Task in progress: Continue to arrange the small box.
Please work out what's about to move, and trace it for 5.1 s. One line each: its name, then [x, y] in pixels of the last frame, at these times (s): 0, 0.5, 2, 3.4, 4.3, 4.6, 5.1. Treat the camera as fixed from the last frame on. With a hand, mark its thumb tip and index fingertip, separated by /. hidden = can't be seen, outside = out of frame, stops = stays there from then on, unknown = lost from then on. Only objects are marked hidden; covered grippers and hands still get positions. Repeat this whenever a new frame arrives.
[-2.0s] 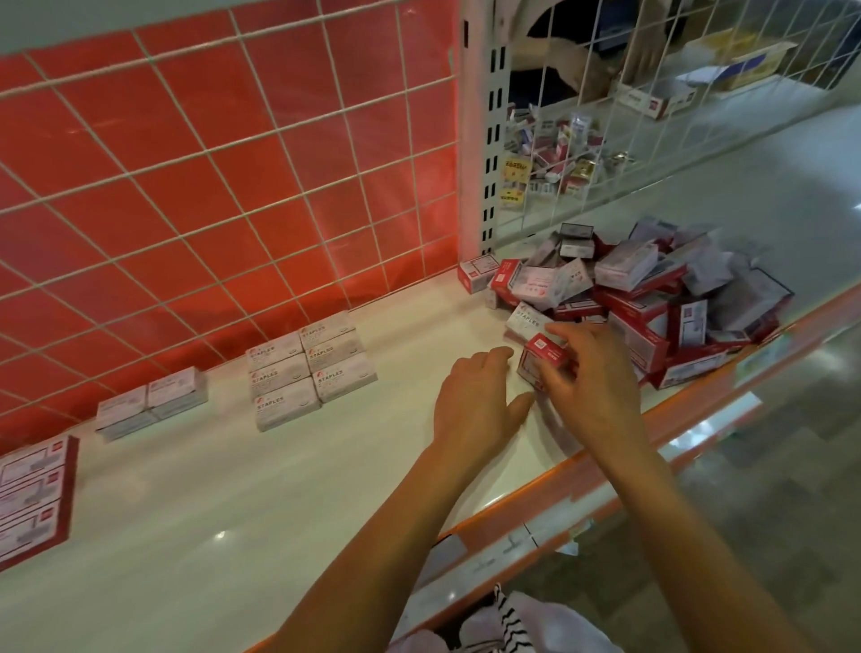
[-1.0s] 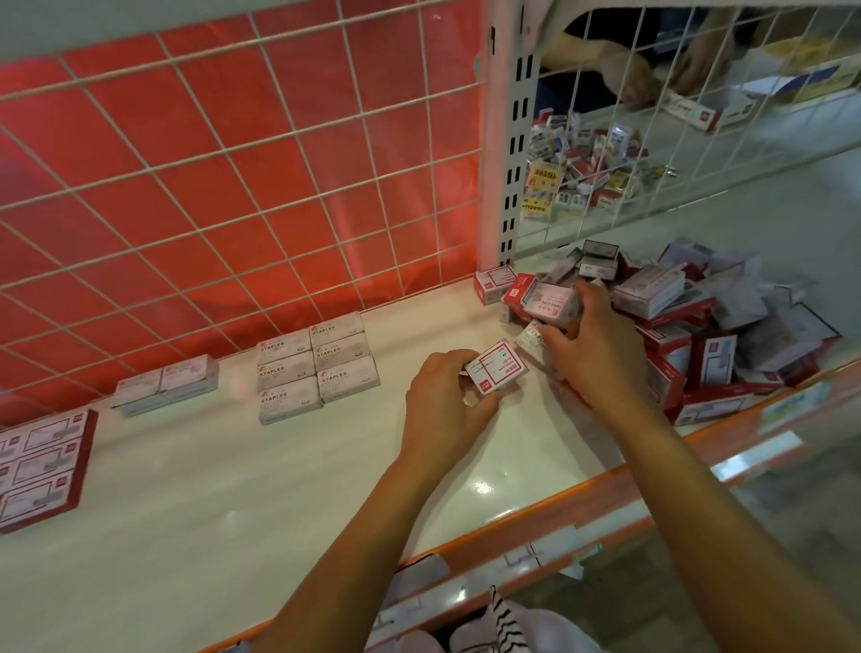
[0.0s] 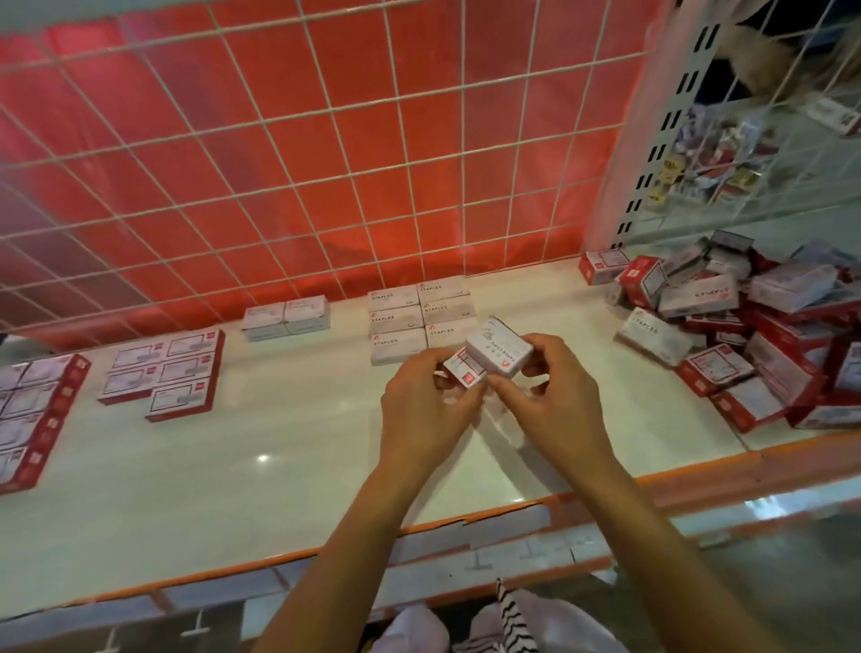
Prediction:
small red and white box: [464, 368] [350, 399] [270, 426] [250, 394] [221, 378] [188, 399] [141, 448]
small white box: [499, 347] [378, 389] [322, 352] [306, 336] stops
left hand: [487, 377]/[462, 347] [375, 412]/[359, 381] [269, 445]/[263, 403] [249, 411]/[246, 381] [205, 401]/[200, 395] [203, 431]/[160, 383] [135, 476]/[135, 418]
right hand: [486, 372]/[512, 337] [394, 427]/[388, 351] [325, 365]/[323, 327] [319, 339]/[313, 313] [208, 404]/[230, 352] [180, 423]/[197, 378] [152, 468]/[147, 412]

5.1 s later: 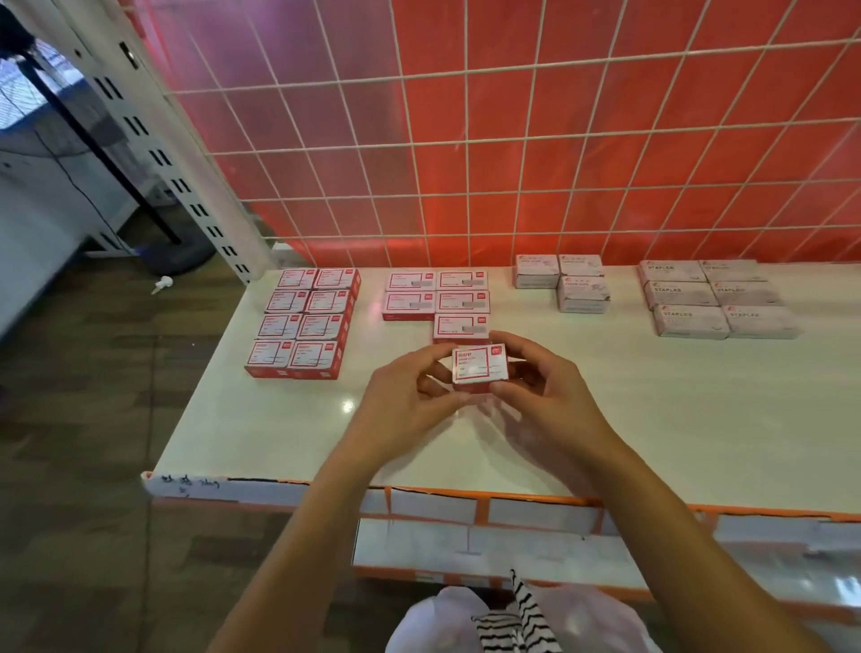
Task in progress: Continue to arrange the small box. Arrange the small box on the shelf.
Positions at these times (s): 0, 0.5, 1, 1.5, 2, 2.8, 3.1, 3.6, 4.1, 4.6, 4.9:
small red and white box: [479, 365] [509, 400] [434, 413] [288, 401] [257, 390] [285, 278] [292, 268] stops
left hand: [480, 389]/[469, 335] [509, 425]/[490, 376] [424, 438]/[413, 388] [280, 425]/[281, 374] [240, 412]/[248, 368] [271, 294]/[275, 269] [280, 280]/[287, 257] [281, 281]/[292, 259] [280, 281]/[291, 259] [278, 282]/[268, 256] [321, 326]/[315, 287]
right hand: [489, 385]/[485, 332] [529, 419]/[532, 350] [473, 441]/[485, 372] [358, 427]/[375, 378] [327, 417]/[344, 376] [314, 409]/[332, 369] [315, 403]/[334, 363] [315, 398]/[334, 359] [315, 399]/[336, 359] [331, 400]/[354, 359] [357, 403]/[382, 358]

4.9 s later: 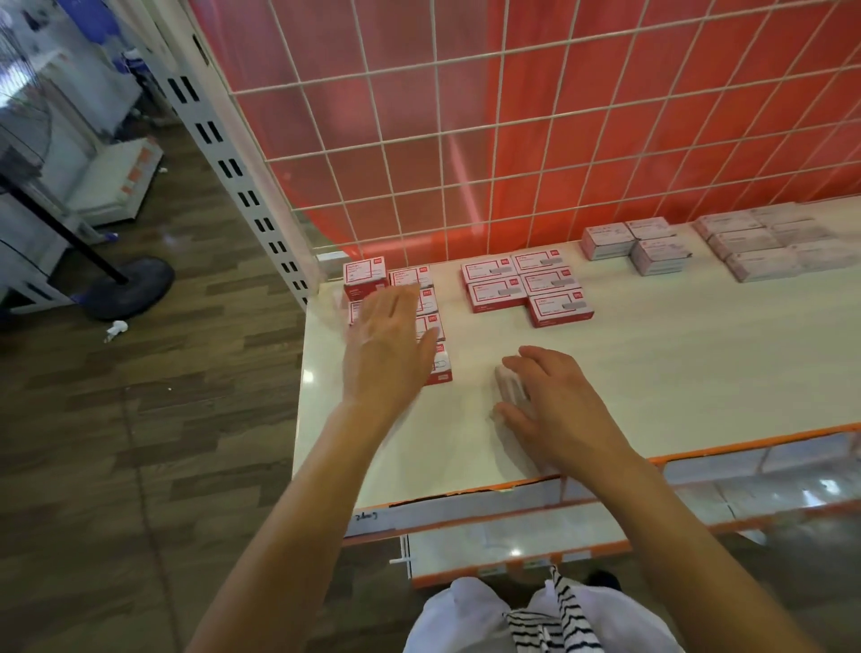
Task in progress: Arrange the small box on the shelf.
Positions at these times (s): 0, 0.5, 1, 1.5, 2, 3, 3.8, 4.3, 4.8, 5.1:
small red and white box: hidden hidden outside outside outside outside outside outside [856, 302] [805, 311]
long flat red and white box: hidden hidden outside outside outside outside outside outside outside [854, 293]
left hand: [434, 326]/[416, 287] [648, 361]/[638, 316] [857, 374]/[836, 330] outside outside outside outside outside outside/[839, 282] [840, 322]/[791, 291]
right hand: [494, 398]/[500, 349] [657, 402]/[659, 350] outside outside outside outside outside outside outside outside/[846, 268]

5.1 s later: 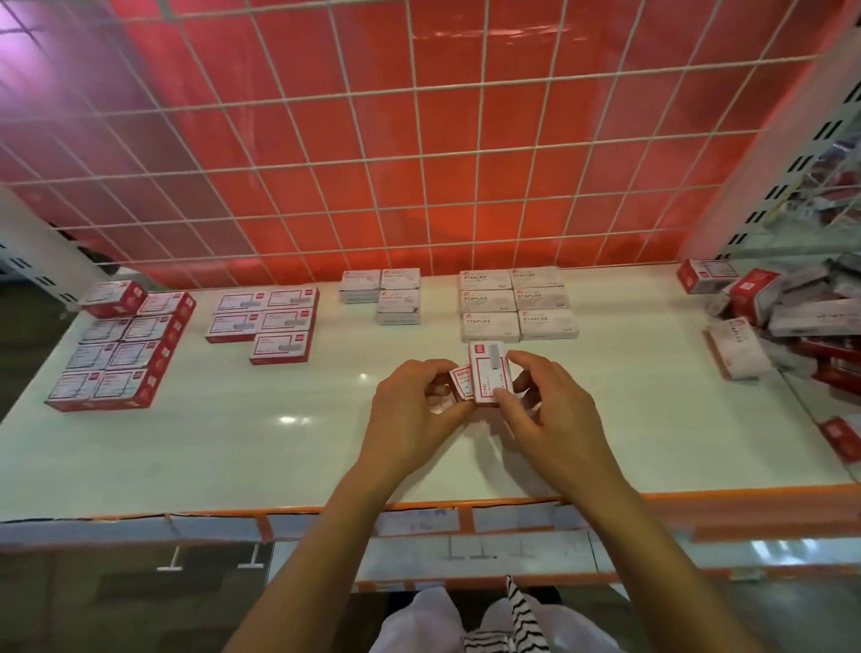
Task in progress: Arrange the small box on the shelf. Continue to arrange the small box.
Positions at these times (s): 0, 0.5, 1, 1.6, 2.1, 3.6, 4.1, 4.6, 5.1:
small red and white box: [461, 382] [396, 416] [356, 412] [353, 411] [307, 422] [189, 412] [172, 393] [148, 374] [148, 336]
long flat red and white box: [491, 372] [422, 419] [397, 394] [417, 379] [359, 383] [228, 350] stops
left hand: [481, 398]/[463, 360] [408, 436]/[404, 393] [350, 425]/[352, 384] [347, 426]/[339, 381] [298, 436]/[294, 393] [175, 427]/[186, 381] [157, 409]/[166, 370] [136, 391]/[144, 351] [122, 369]/[116, 333]
right hand: [496, 385]/[502, 345] [432, 419]/[399, 366] [404, 413]/[407, 372] [423, 397]/[428, 356] [366, 399]/[367, 359] [226, 352]/[246, 319] [217, 346]/[213, 330] [145, 387]/[164, 340] [146, 346]/[159, 316]

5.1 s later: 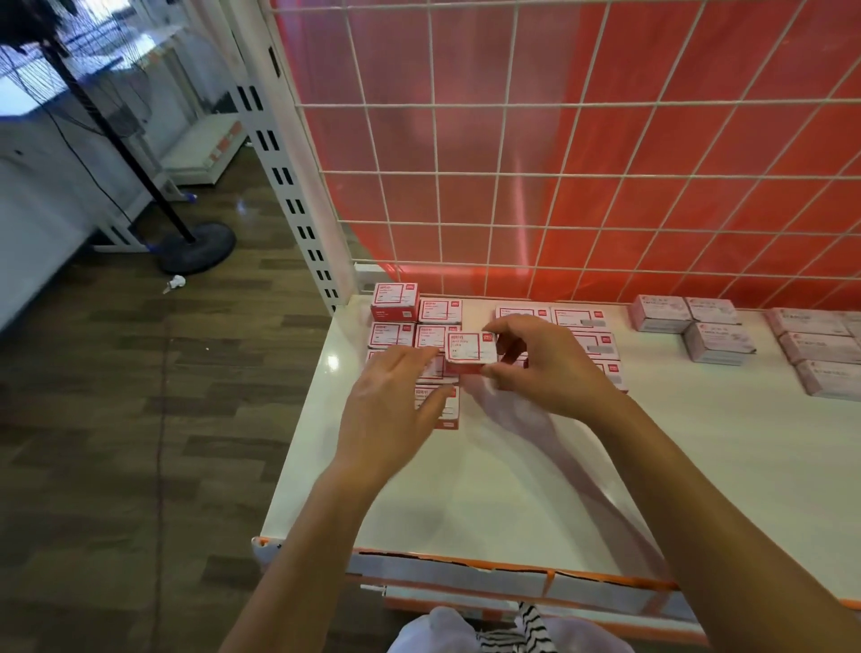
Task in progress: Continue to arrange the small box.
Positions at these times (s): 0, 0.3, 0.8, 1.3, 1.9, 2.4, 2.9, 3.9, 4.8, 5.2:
small red and white box: [471, 350] [458, 311] [440, 301] stops
left hand: [450, 385]/[437, 343] [446, 392]/[433, 356] [448, 389]/[437, 361] [450, 392]/[438, 360] [456, 383]/[447, 356] [527, 403]/[527, 373] [668, 423]/[655, 379] outside outside outside
right hand: [476, 362]/[476, 328] [459, 323]/[465, 298] [445, 309]/[447, 285] [444, 311]/[446, 286] [466, 325]/[474, 289] [542, 386]/[550, 355] [686, 429]/[678, 391] outside outside outside

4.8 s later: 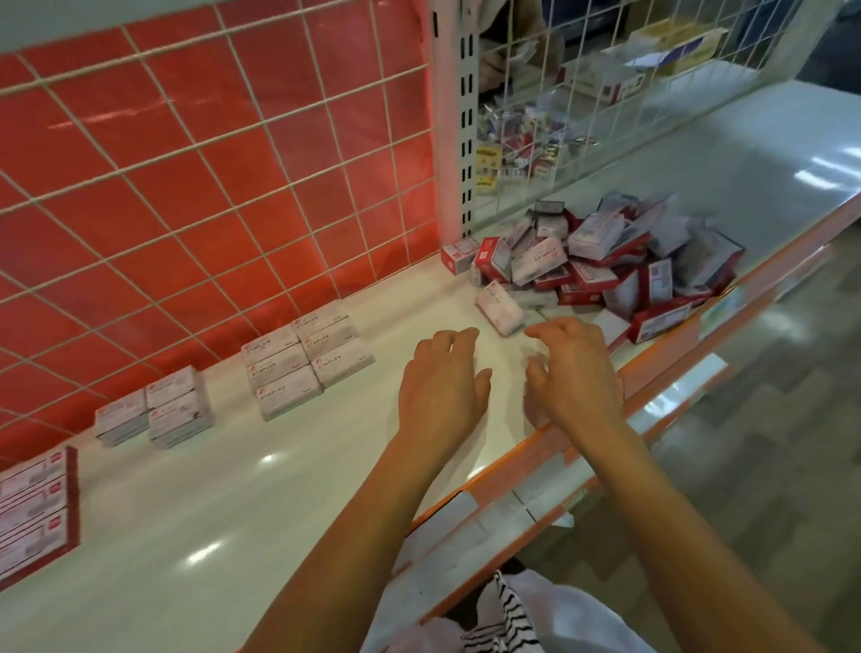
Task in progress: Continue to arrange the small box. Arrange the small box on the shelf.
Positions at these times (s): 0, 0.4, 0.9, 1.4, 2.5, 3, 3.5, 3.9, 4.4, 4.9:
white staples box: [500, 308] [505, 313] [502, 327] [449, 345] [317, 424] [310, 430] [311, 427] [307, 440] [323, 474] [167, 551]
small red and white box: [611, 329] [582, 345] [547, 339] [484, 355] [344, 397] [349, 406] [339, 392] [334, 413] [354, 455] [193, 519]
left hand: [486, 359]/[472, 318] [515, 319]/[515, 281] [507, 333]/[497, 306] [452, 354]/[431, 314] [334, 434]/[306, 398] [321, 444]/[296, 403] [327, 424]/[293, 403] [337, 433]/[309, 404] [350, 478]/[325, 440] [182, 557]/[163, 511]
right hand: [538, 359]/[532, 327] [596, 352]/[575, 331] [569, 350]/[537, 307] [501, 358]/[468, 322] [341, 384]/[328, 379] [345, 359]/[338, 393] [323, 423]/[335, 370] [361, 427]/[348, 391] [362, 458]/[304, 434] [201, 545]/[173, 502]

